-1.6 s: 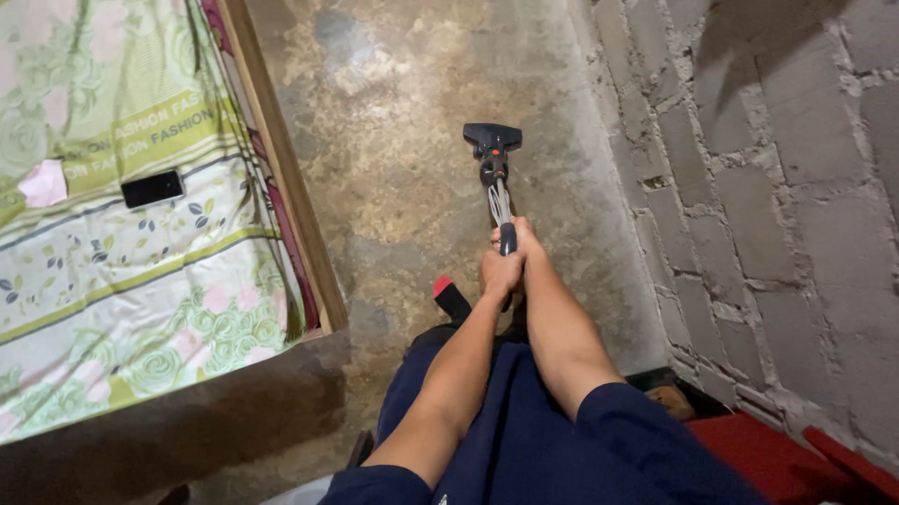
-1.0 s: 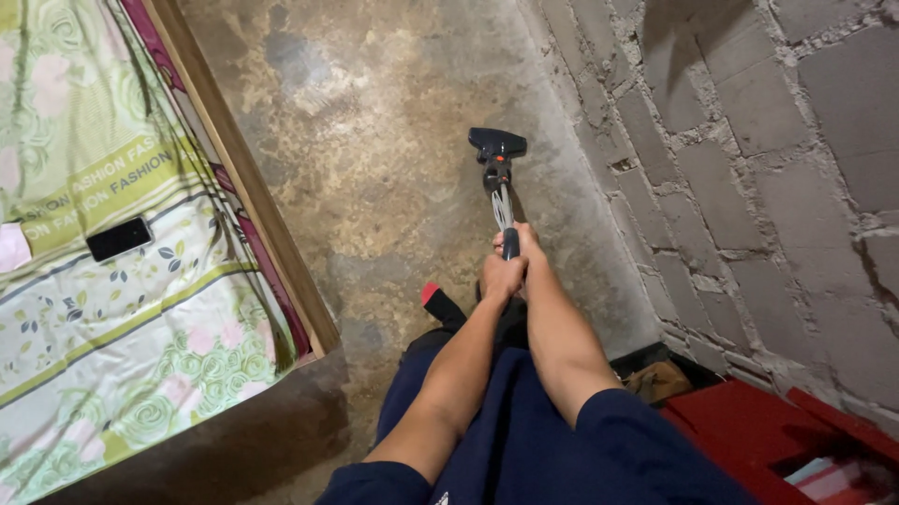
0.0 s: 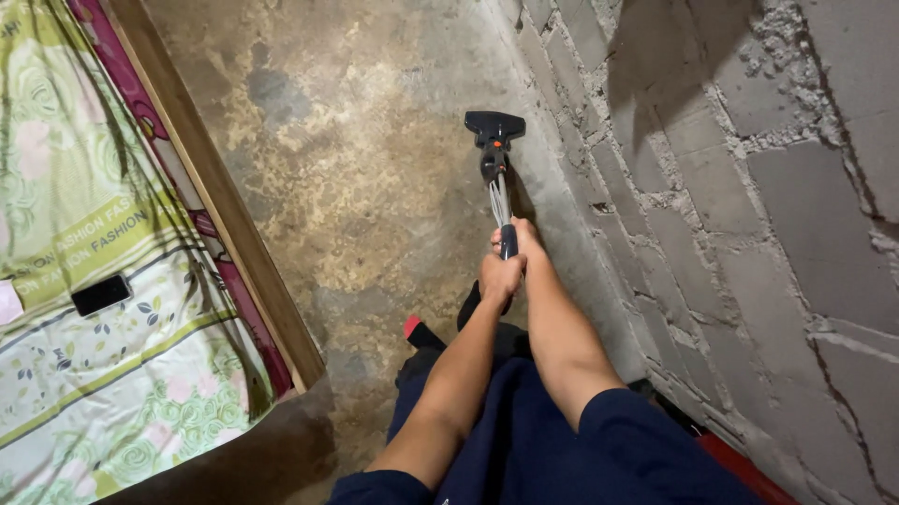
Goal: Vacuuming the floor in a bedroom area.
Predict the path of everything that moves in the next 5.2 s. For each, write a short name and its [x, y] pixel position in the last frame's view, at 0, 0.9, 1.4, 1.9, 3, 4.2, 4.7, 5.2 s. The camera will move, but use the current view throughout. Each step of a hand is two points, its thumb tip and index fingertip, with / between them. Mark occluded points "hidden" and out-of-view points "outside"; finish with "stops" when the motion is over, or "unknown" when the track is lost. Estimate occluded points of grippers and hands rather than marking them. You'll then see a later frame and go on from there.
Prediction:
black stick vacuum cleaner: [494, 170] [512, 171] [492, 207] [504, 237] [423, 241] [422, 258] [457, 275] [499, 302]
left hand: [522, 259]/[515, 272] [531, 266]/[522, 279] [496, 302]/[490, 310] [492, 333]/[484, 336] [422, 331]/[417, 332] [436, 349]/[432, 350] [474, 365]/[469, 370] [507, 397]/[503, 400]
right hand: [512, 213]/[499, 228] [524, 221]/[507, 236] [504, 247]/[489, 258] [511, 272]/[496, 278] [438, 271]/[431, 280] [439, 289]/[434, 300] [468, 300]/[460, 310] [502, 318]/[490, 327]

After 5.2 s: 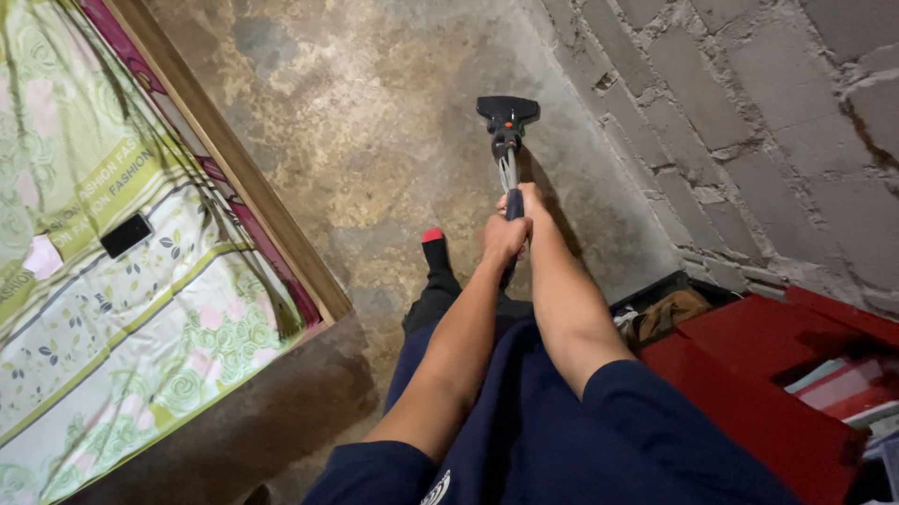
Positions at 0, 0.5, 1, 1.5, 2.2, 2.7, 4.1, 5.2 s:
black stick vacuum cleaner: [506, 147] [523, 156] [490, 171] [426, 193] [330, 238] [274, 276] [295, 277] [382, 241]
left hand: [525, 227]/[522, 234] [539, 239]/[535, 246] [494, 250]/[493, 256] [433, 271]/[435, 279] [352, 309]/[361, 318] [303, 338]/[313, 339] [325, 340]/[332, 343] [399, 320]/[404, 327]
right hand: [515, 184]/[504, 194] [528, 193]/[516, 204] [493, 203]/[479, 215] [443, 221]/[434, 234] [372, 255]/[367, 271] [325, 282]/[325, 292] [353, 270]/[350, 286] [420, 248]/[410, 262]

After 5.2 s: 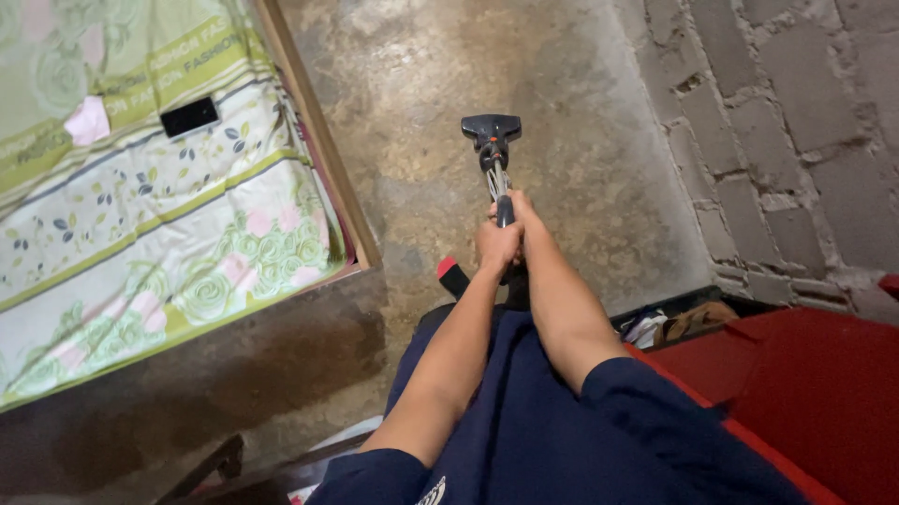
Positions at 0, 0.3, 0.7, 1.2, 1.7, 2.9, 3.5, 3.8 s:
black stick vacuum cleaner: [493, 160] [536, 154] [593, 154] [649, 160] [683, 126] [695, 110] [717, 127] [721, 128]
left hand: [520, 226]/[519, 238] [556, 219]/[551, 229] [605, 221]/[600, 230] [658, 221]/[642, 228] [691, 192]/[671, 205] [701, 180]/[682, 187] [675, 195]/[656, 203] [680, 189]/[659, 194]
right hand: [508, 188]/[495, 200] [536, 187]/[526, 196] [583, 187]/[567, 199] [622, 195]/[608, 203] [648, 171]/[640, 174] [652, 165]/[647, 168] [686, 153]/[673, 157] [694, 147]/[679, 150]

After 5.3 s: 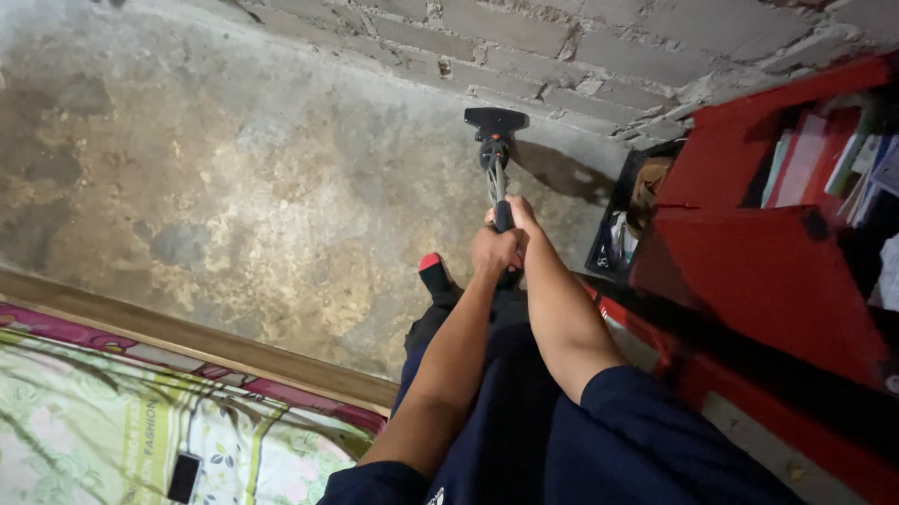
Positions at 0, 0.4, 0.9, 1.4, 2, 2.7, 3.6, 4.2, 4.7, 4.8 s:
black stick vacuum cleaner: [494, 157] [479, 156] [474, 164] [504, 166] [552, 175] [591, 193] [607, 197] [588, 205] [542, 213] [528, 213]
left hand: [518, 232]/[511, 241] [491, 241]/[486, 251] [487, 250]/[484, 257] [526, 250]/[517, 255] [578, 262]/[567, 270] [620, 278]/[604, 282] [611, 279]/[589, 281] [588, 281]/[569, 277] [538, 289]/[529, 299] [523, 293]/[518, 304]
right hand: [506, 193]/[496, 206] [488, 198]/[478, 211] [488, 205]/[478, 216] [517, 206]/[506, 217] [557, 215]/[547, 226] [596, 223]/[585, 233] [588, 232]/[578, 242] [573, 233]/[563, 243] [535, 237]/[524, 246] [524, 238]/[514, 247]

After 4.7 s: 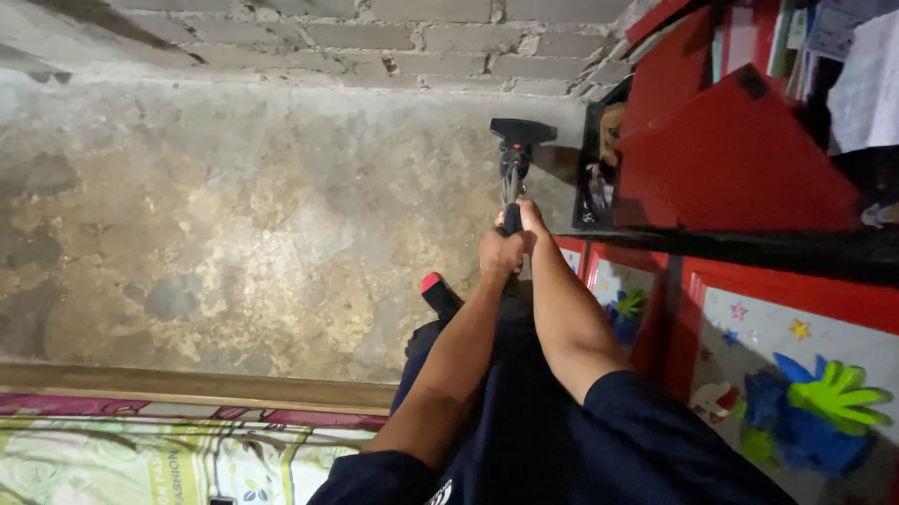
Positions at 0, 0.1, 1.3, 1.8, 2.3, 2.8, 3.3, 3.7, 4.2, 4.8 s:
black stick vacuum cleaner: [514, 166] [500, 169] [423, 184] [473, 193] [526, 208] [552, 201] [560, 195] [556, 202] [540, 234] [525, 258]
left hand: [526, 234]/[520, 249] [512, 242]/[510, 256] [451, 261]/[448, 269] [505, 274]/[496, 277] [555, 288]/[541, 285] [578, 278]/[560, 275] [593, 280]/[576, 281] [577, 289]/[564, 293] [557, 318]/[544, 318] [535, 343]/[519, 338]
right hand: [515, 196]/[507, 208] [504, 200]/[497, 211] [450, 218]/[441, 232] [490, 227]/[478, 242] [535, 238]/[527, 251] [561, 232]/[554, 245] [568, 229]/[559, 242] [559, 235]/[550, 246] [543, 264]/[532, 273] [524, 282]/[515, 290]

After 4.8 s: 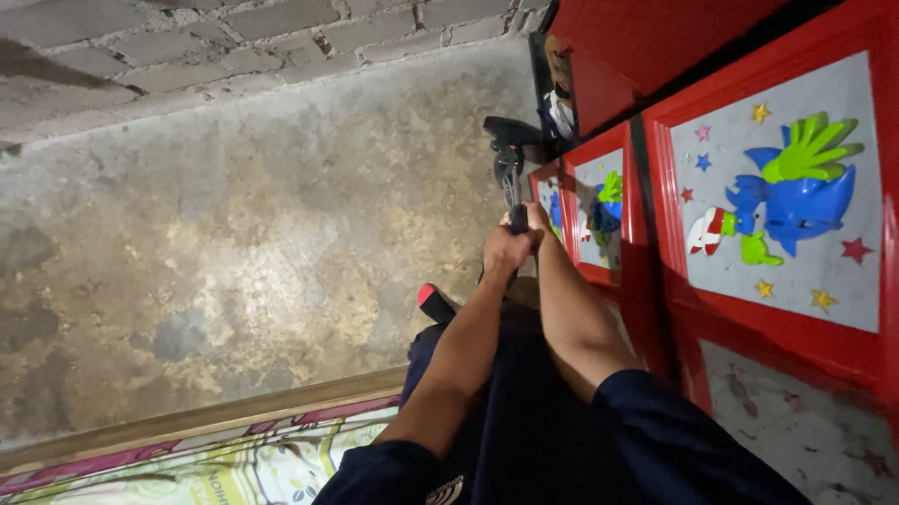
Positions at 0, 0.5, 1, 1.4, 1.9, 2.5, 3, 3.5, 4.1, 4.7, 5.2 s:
black stick vacuum cleaner: [508, 167] [473, 180] [392, 207] [391, 217] [450, 211] [459, 185] [471, 145] [478, 123] [443, 167] [392, 230] [389, 260]
left hand: [538, 233]/[523, 238] [491, 251]/[489, 262] [433, 268]/[429, 269] [443, 273]/[445, 280] [484, 271]/[479, 276] [494, 255]/[487, 263] [520, 209]/[511, 220] [525, 188]/[518, 197] [481, 235]/[482, 246] [445, 281]/[447, 289] [445, 305]/[450, 313]
right hand: [516, 201]/[510, 211] [482, 206]/[476, 217] [420, 228]/[414, 243] [467, 237]/[461, 256] [467, 228]/[458, 246] [482, 212]/[475, 226] [498, 175]/[491, 190] [502, 158]/[498, 171] [465, 196]/[461, 212] [418, 246]/[416, 266] [484, 265]/[480, 286]

